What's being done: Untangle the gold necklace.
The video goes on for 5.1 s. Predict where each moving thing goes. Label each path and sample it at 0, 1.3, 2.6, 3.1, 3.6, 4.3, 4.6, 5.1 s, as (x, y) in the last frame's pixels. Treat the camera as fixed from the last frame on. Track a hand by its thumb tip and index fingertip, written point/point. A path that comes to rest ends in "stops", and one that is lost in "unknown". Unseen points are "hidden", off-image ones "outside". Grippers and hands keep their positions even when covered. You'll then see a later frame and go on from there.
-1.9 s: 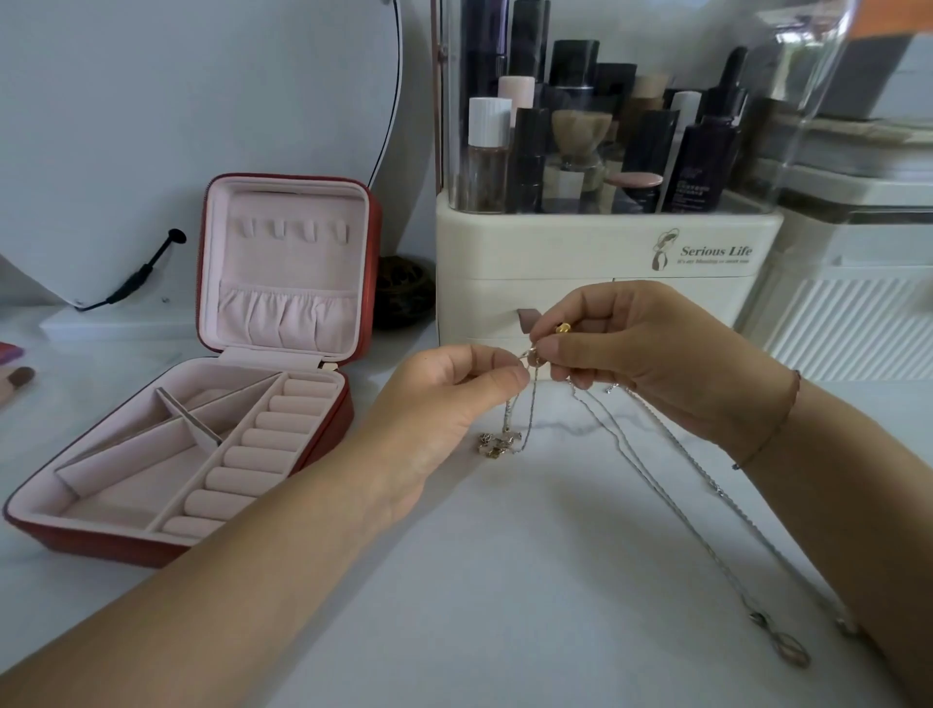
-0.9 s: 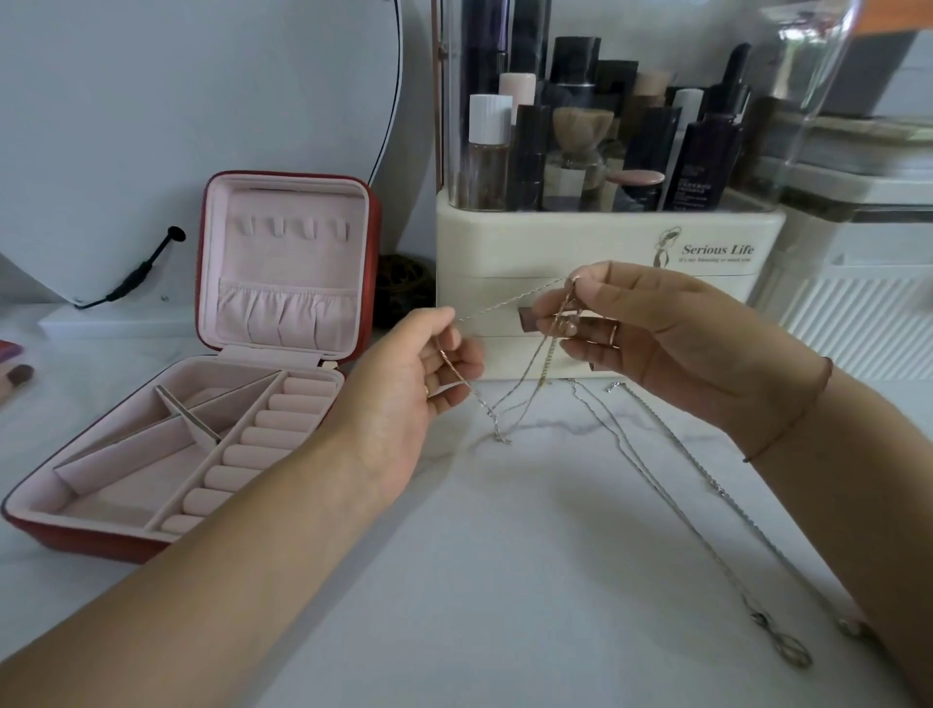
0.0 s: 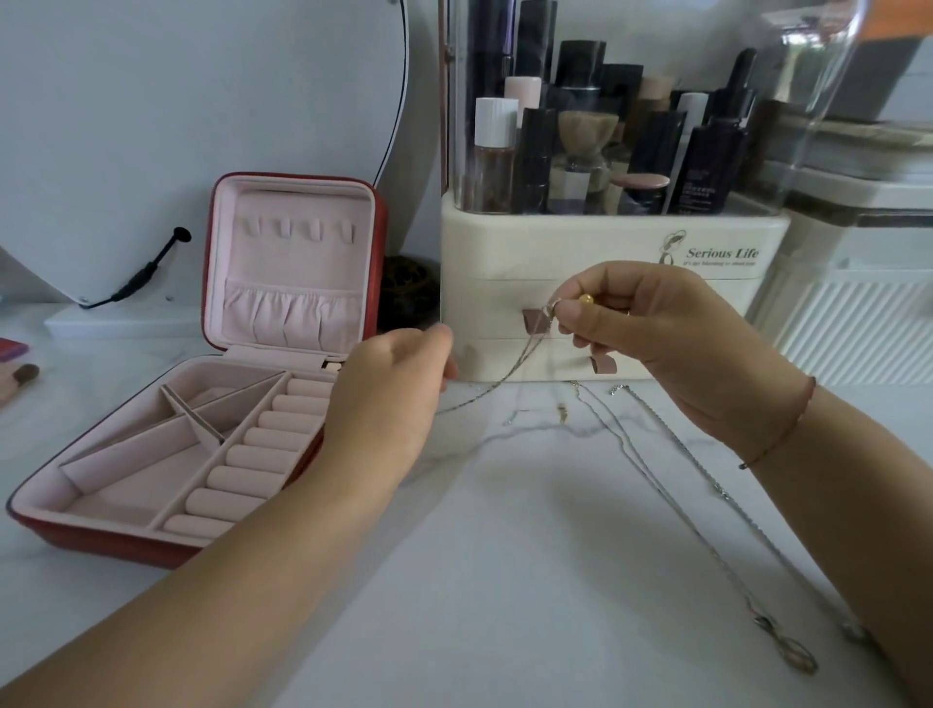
tangled gold and silver necklace chains: (513, 365) (512, 408) (519, 407) (524, 404) (523, 406) (517, 402) (513, 410) (518, 410)
left hand: (444, 328)/(448, 376) (517, 362)/(522, 360) (535, 374)/(531, 365) (532, 367)/(534, 377) (528, 352)/(543, 365) (524, 365)/(543, 378) (534, 372)/(546, 387) (511, 351)/(545, 375)
right hand: (546, 308)/(545, 313) (523, 366)/(520, 357) (532, 354)/(536, 360) (530, 365)/(543, 370) (534, 362)/(532, 367) (537, 361)/(534, 363) (541, 373)/(537, 361) (540, 391)/(516, 371)

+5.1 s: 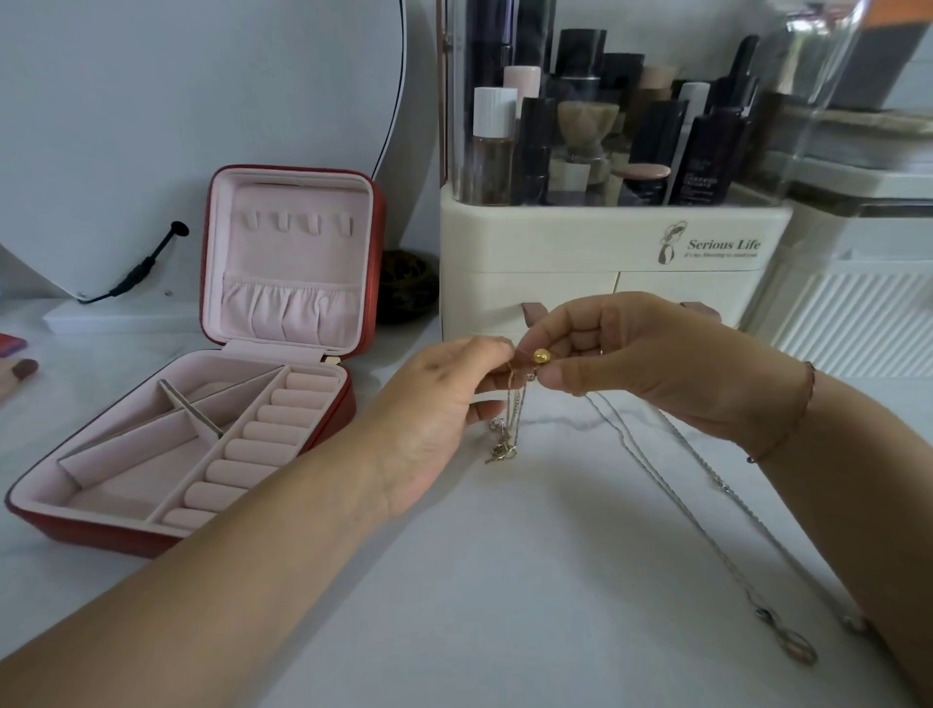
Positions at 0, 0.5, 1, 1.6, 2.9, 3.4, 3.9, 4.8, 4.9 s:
tangled gold and silver necklace chains: (518, 403) (528, 391) (549, 398) (553, 342) (545, 398) (546, 399) (525, 403) stops
left hand: (510, 343)/(545, 367) (502, 327)/(505, 353) (499, 337)/(501, 329) (448, 300)/(466, 341) (542, 345)/(559, 350) (552, 351)/(553, 355) (532, 358)/(533, 357) (520, 364)/(539, 371) (518, 355)/(535, 362)
right hand: (539, 384)/(516, 364) (551, 331)/(524, 331) (548, 347)/(535, 344) (586, 263)/(576, 263) (530, 314)/(535, 300) (530, 317)/(539, 318) (520, 348)/(517, 333) (520, 359)/(518, 349) (523, 361)/(522, 347)

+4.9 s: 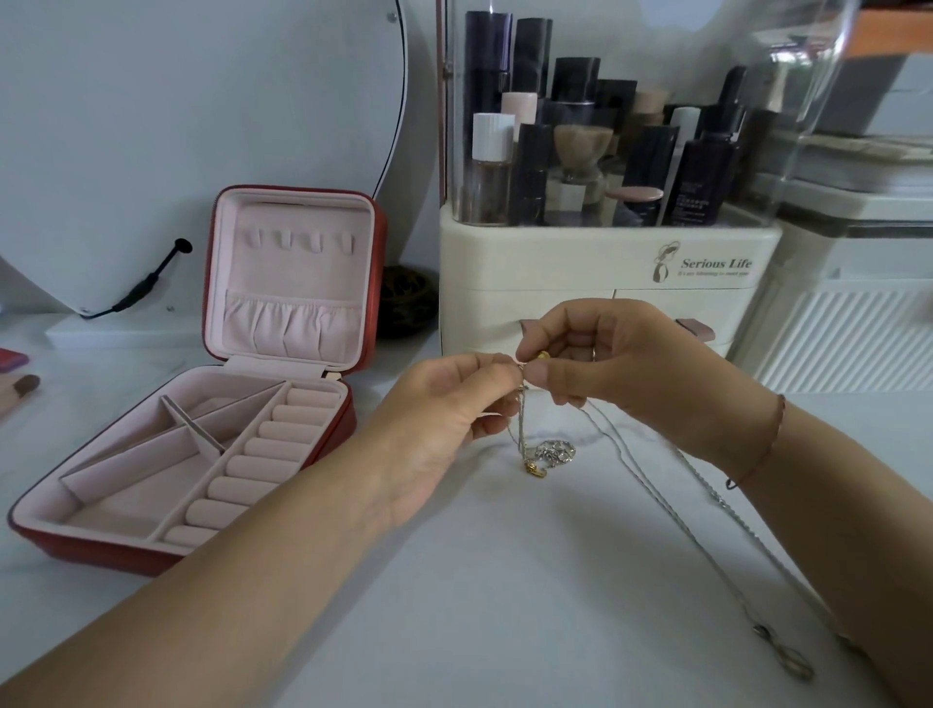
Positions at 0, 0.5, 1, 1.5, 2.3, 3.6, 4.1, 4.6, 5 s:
tangled gold and silver necklace chains: (523, 420) (527, 416) (524, 416) (518, 422) (525, 413) (517, 413) (519, 407) (524, 407) (557, 370)
left hand: (517, 372)/(533, 379) (512, 364)/(535, 377) (536, 376)/(547, 382) (527, 374)/(531, 385) (531, 395)/(534, 398) (517, 389)/(507, 368) (518, 373)/(520, 362) (492, 368)/(513, 373) (418, 338)/(425, 336)
right hand: (522, 378)/(521, 364) (536, 365)/(517, 358) (540, 357)/(529, 350) (529, 395)/(524, 392) (529, 366)/(523, 359) (528, 356)/(532, 369) (540, 339)/(529, 344) (540, 339)/(522, 349) (595, 288)/(593, 293)

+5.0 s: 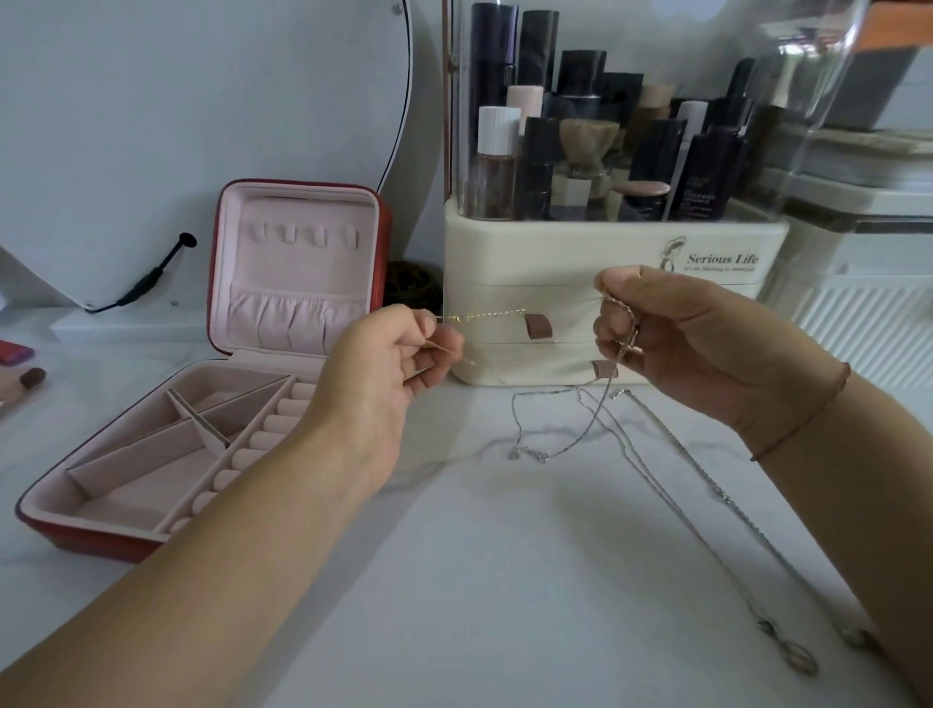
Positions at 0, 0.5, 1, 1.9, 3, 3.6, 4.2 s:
tangled gold and silver necklace chains: (561, 365) (551, 355) (560, 415) (516, 344) (517, 413) stops
left hand: (422, 333)/(430, 330) (417, 337)/(429, 329) (511, 312)/(550, 369) (437, 327)/(438, 375) (537, 372)/(558, 383) (529, 366)/(541, 378) (533, 368)/(541, 381)
right hand: (601, 283)/(598, 288) (586, 283)/(596, 294) (550, 315)/(545, 323) (608, 248)/(594, 264) (533, 350)/(510, 338) (533, 376)/(510, 353) (532, 375)/(520, 357)

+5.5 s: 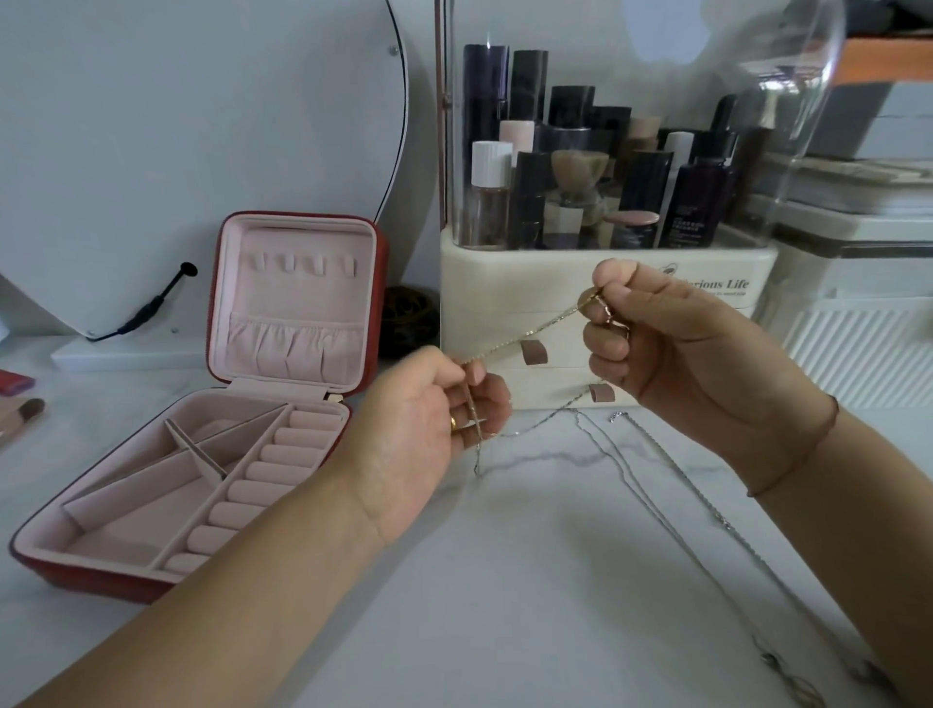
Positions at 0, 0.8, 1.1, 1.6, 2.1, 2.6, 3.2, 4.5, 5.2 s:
tangled gold and silver necklace chains: (536, 372) (529, 426) (528, 430) (522, 439) (514, 429) (524, 423) (512, 435) (527, 406) (514, 419)
left hand: (467, 371)/(477, 383) (513, 368)/(535, 386) (529, 393)/(552, 409) (542, 407)/(544, 408) (514, 416)/(529, 412) (545, 394)/(537, 391) (524, 392)/(536, 399) (515, 387)/(510, 382) (483, 361)/(479, 387)
right hand: (601, 296)/(596, 286) (529, 373)/(523, 362) (538, 375)/(525, 351) (535, 375)/(512, 362) (529, 374)/(510, 357) (541, 369)/(523, 349) (530, 390)/(514, 370) (560, 351)/(564, 341) (539, 353)/(542, 347)

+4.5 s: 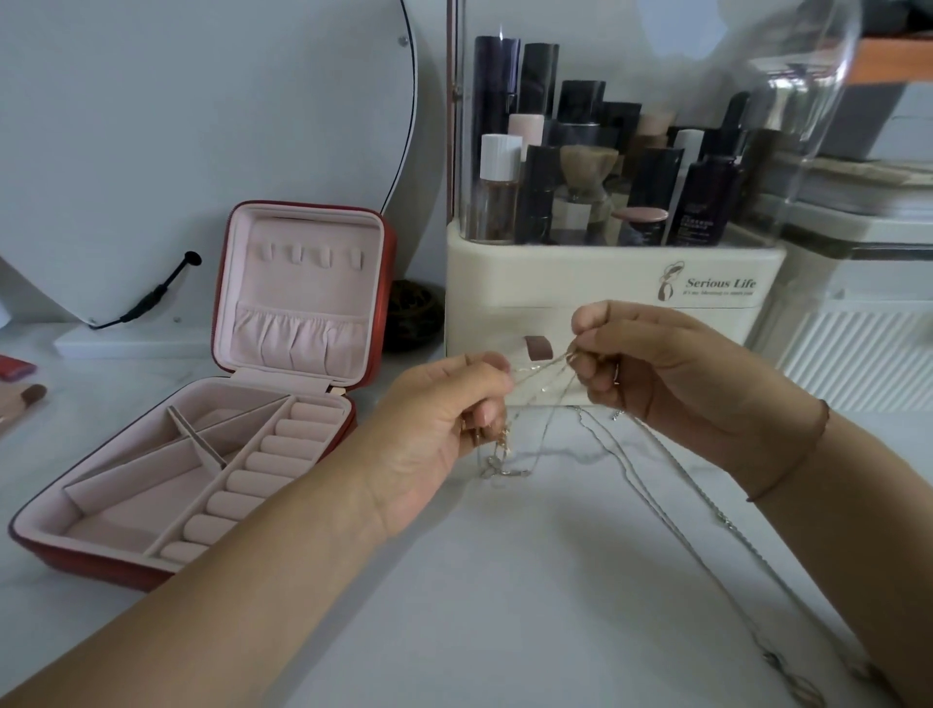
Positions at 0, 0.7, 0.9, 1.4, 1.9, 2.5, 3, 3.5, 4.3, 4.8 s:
tangled gold and silver necklace chains: (532, 401) (518, 414) (520, 414) (549, 377) (558, 377) (558, 387) (558, 382) (549, 376) stops
left hand: (520, 382)/(515, 377) (488, 356)/(484, 381) (448, 357)/(449, 367) (464, 354)/(429, 373) (544, 402)/(547, 425) (535, 432)/(535, 432) (554, 455)/(555, 450) (471, 336)/(499, 389) (534, 428)/(542, 432) (504, 337)/(497, 401)
right hand: (566, 347)/(570, 337) (545, 349)/(549, 343) (555, 348)/(560, 340) (595, 309)/(596, 299) (609, 288)/(611, 279) (610, 293)/(608, 282) (612, 292)/(611, 282) (606, 299)/(605, 285) (610, 291)/(615, 278) (614, 294)/(621, 286)

